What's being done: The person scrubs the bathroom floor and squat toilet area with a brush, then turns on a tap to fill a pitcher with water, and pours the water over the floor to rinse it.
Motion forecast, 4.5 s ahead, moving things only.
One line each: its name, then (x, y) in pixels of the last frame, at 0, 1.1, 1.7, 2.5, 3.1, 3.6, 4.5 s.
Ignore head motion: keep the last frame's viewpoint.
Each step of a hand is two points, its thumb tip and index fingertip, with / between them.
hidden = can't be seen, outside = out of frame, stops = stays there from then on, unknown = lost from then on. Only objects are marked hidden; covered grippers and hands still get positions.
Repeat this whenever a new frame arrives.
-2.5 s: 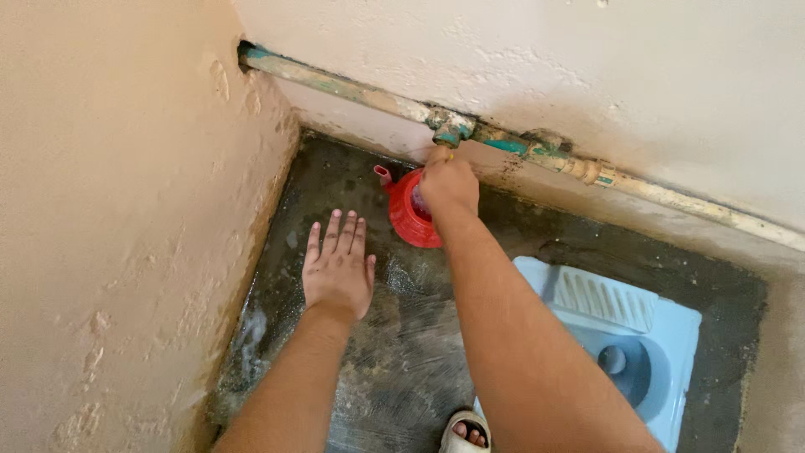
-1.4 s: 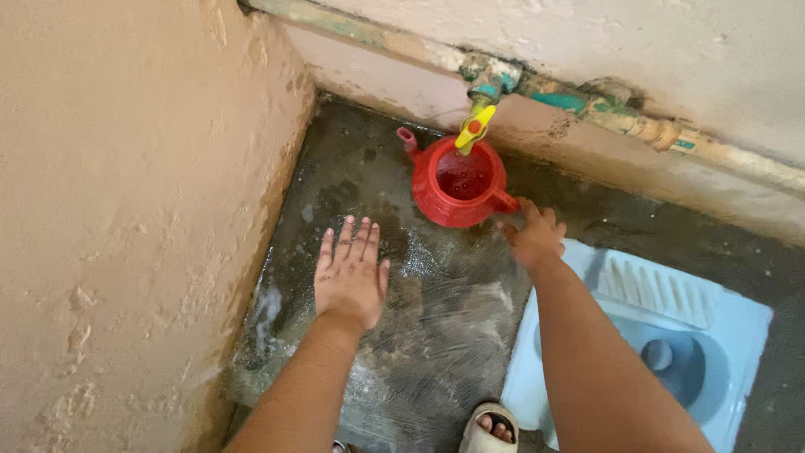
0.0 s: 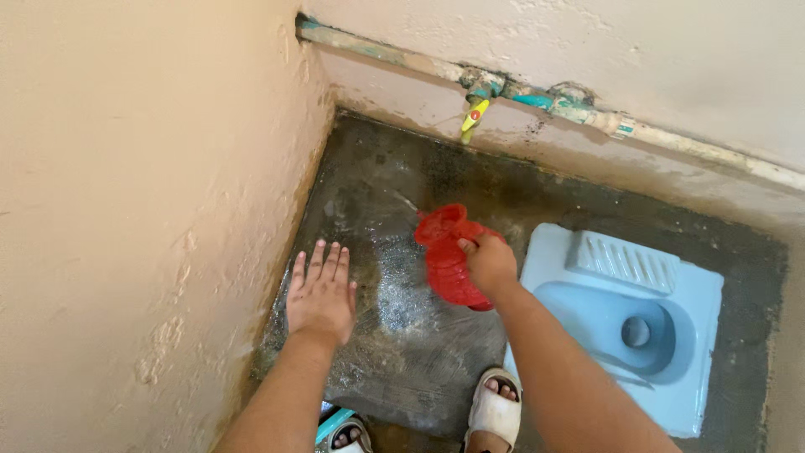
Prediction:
red plastic pitcher: (458, 260) outside outside outside outside outside outside
left hand: (352, 282)/(341, 247) (329, 386)/(349, 323) (329, 452)/(345, 388) outside outside outside outside
right hand: (461, 242)/(470, 250) (500, 385)/(509, 390) (466, 441)/(475, 449) outside outside outside outside

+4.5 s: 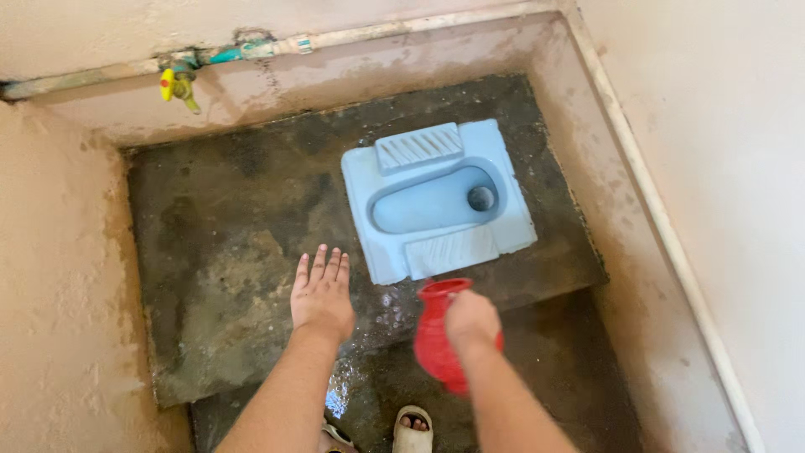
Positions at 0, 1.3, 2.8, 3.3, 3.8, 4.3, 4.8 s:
red plastic pitcher: (448, 337) (476, 340) (232, 163) (220, 140) (234, 154) (217, 146) (217, 146)
left hand: (336, 301)/(342, 253) (332, 302)/(341, 253) (137, 204)/(129, 161) (163, 175)/(157, 145) (179, 183)/(172, 154) (155, 196)/(154, 158) (134, 215)/(137, 168)
right hand: (454, 296)/(456, 306) (456, 311)/(453, 315) (240, 171)/(255, 176) (230, 143)/(241, 149) (248, 182)/(253, 182) (217, 185)/(244, 156) (197, 193)/(215, 148)

